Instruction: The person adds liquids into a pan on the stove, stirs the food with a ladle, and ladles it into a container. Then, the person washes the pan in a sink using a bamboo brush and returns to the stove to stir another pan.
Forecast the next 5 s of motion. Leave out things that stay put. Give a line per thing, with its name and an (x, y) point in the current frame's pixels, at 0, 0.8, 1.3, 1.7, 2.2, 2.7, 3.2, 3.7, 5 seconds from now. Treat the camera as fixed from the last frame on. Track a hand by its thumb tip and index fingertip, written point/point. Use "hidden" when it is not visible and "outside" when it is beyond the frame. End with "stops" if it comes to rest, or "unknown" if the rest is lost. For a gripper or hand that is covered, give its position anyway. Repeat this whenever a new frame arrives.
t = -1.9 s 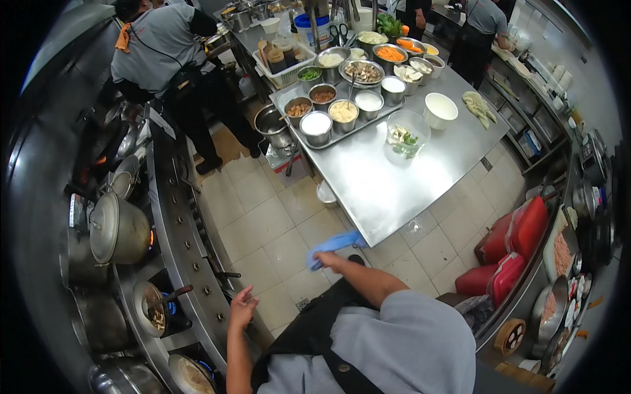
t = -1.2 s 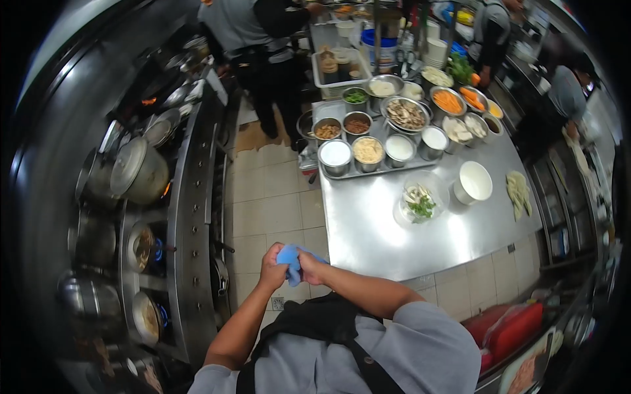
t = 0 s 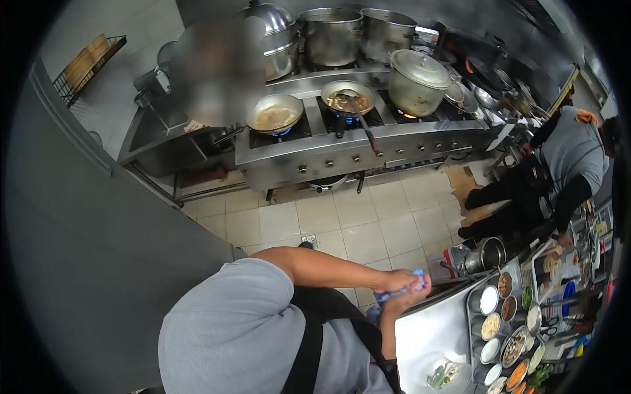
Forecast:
blue cloth: (396, 292) (396, 264) (360, 300) (366, 291) (376, 294) (376, 294) (376, 294) (376, 294) hidden
left hand: (422, 279)/(418, 287) (286, 177)/(287, 182) (248, 213)/(246, 217) (259, 198)/(259, 201) (259, 234)/(257, 237) (278, 213)/(278, 214) (283, 202)/(282, 204) (283, 201)/(280, 206) (263, 207)/(264, 210)
right hand: (422, 285)/(423, 273) (419, 264)/(427, 266) (372, 310)/(380, 309) (366, 300)/(371, 302) (395, 272)/(408, 272) (444, 293)/(455, 296) (445, 290)/(458, 295) (444, 294)/(458, 296) (389, 141)/(390, 145)

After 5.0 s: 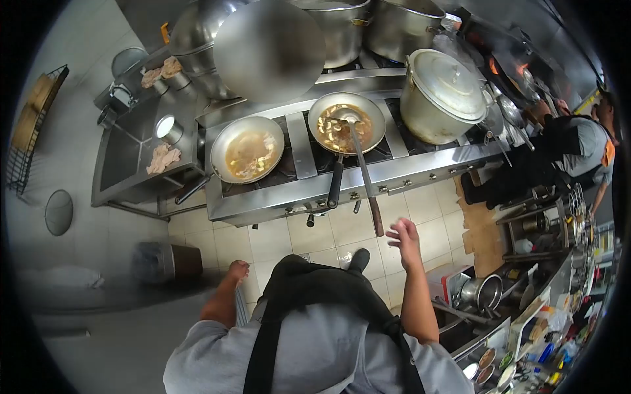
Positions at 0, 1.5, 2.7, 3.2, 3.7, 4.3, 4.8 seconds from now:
long metal ladle with wooden handle: (363, 169) (378, 145) (387, 158) (375, 145) (377, 154) (378, 162) (373, 172)
left hand: (247, 266)/(249, 268) (267, 290)/(269, 290) stops
right hand: (399, 223)/(400, 220) (392, 194)/(391, 190) (392, 199)/(393, 199) (389, 187)/(390, 175) (405, 205)/(406, 189) (395, 212)/(395, 200) (393, 219)/(392, 208)

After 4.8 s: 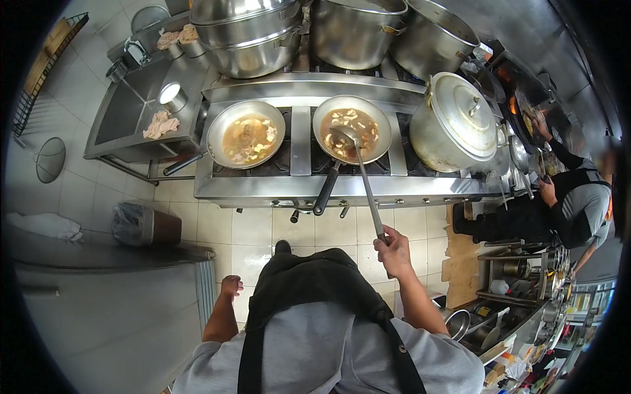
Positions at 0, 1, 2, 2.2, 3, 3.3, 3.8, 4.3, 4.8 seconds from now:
long metal ladle with wooden handle: (367, 189) (378, 178) (385, 173) (386, 169) (388, 172) (388, 171) (378, 173) (378, 175) (387, 176)
left hand: (239, 278)/(240, 277) (237, 275)/(240, 275) (237, 276)/(239, 276) (238, 276)/(240, 276) (240, 277)/(242, 276) (239, 278)/(241, 277) (239, 278)/(241, 277) (235, 263)/(237, 263) (306, 208)/(311, 184)
right hand: (376, 241)/(377, 229) (382, 223)/(382, 214) (388, 218)/(386, 209) (389, 217)/(388, 208) (390, 219)/(389, 212) (389, 217)/(389, 210) (380, 214)/(378, 210) (387, 219)/(383, 215) (393, 230)/(390, 223)

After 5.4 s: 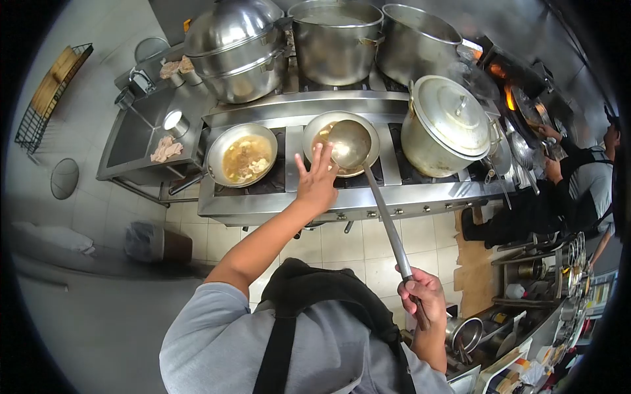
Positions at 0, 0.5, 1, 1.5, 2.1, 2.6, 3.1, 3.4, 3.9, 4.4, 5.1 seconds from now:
blue cloth: hidden hidden hidden hidden hidden hidden (384, 393) (384, 393) outside outside outside
long metal ladle with wooden handle: (383, 212) (409, 177) (360, 176) (362, 184) stops
left hand: (328, 184)/(337, 163) (272, 334)/(345, 351) (311, 224)/(319, 202) (360, 243)/(367, 235) (425, 304)/(434, 293) (425, 304)/(435, 295) (374, 269)/(380, 264) (354, 307)/(361, 305) (354, 333)/(352, 341) outside (324, 364)/(329, 361)
right hand: (409, 283)/(399, 270) (408, 253)/(405, 230) (378, 223)/(382, 208) (376, 224)/(387, 210) (408, 238)/(389, 254) (412, 246)/(408, 251) (411, 314)/(405, 313) (331, 352)/(324, 352) (328, 372)/(324, 368) outside (345, 383)/(339, 382)

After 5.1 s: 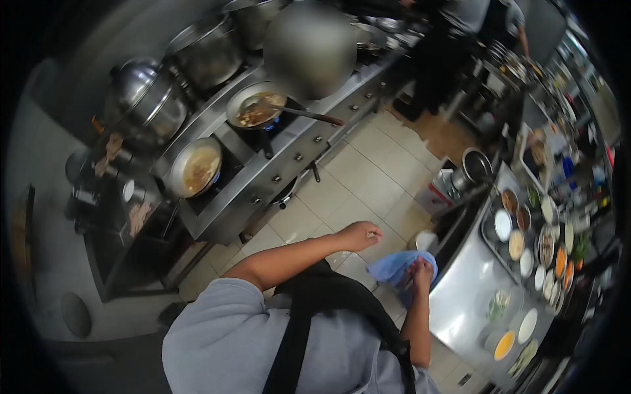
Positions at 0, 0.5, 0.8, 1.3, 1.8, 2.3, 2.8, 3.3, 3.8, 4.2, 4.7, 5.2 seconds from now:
left hand: (378, 240)/(379, 236) (278, 204)/(278, 204) (257, 227)/(256, 230) (177, 215)/(176, 215) (126, 200)/(124, 199) (134, 192)/(131, 183) (136, 192)/(133, 185) (136, 192)/(132, 189) (134, 196)/(132, 187) (135, 194)/(132, 188) (129, 189)/(129, 188) (131, 192)/(132, 189)
right hand: (419, 258)/(414, 263) (381, 219)/(388, 216) (327, 174)/(334, 167) (285, 141)/(283, 135) (288, 104)/(291, 102) (282, 118)/(289, 118) (274, 130)/(281, 126) (291, 135)/(296, 133) (281, 128)/(287, 127) stops

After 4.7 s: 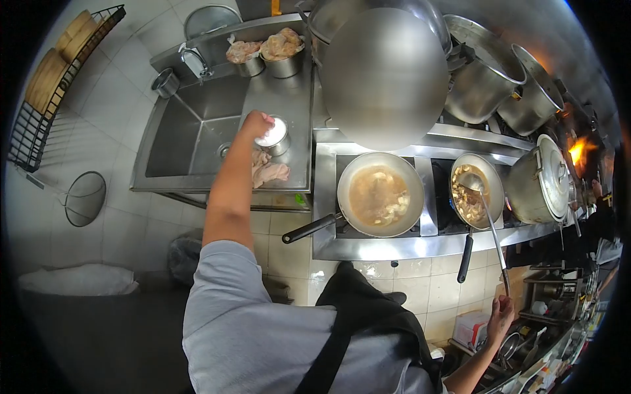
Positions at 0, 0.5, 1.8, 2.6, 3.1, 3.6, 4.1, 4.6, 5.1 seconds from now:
long metal ladle with wooden handle: (492, 229) (492, 229) (492, 229) (494, 228) (499, 239) (511, 241) (511, 239) (511, 238) (512, 243)
metal cup of white liquid: (273, 136) (275, 136) (267, 135) (280, 124) (425, 176) (486, 192) (491, 180) (492, 175) (496, 176)
left hand: (272, 126)/(272, 124) (271, 130)/(275, 129) (253, 136)/(253, 137) (261, 131)/(260, 129) (409, 181)/(408, 178) (477, 192)/(474, 189) (483, 178)/(479, 176) (483, 172)/(481, 170) (488, 171)/(485, 169)
right hand: (498, 300)/(500, 301) (498, 298)/(500, 298) (496, 288)/(501, 286) (498, 272)/(508, 265) (507, 268)/(503, 268) (516, 273)/(514, 276) (523, 266)/(517, 266) (513, 269)/(512, 267) (520, 271)/(514, 270)

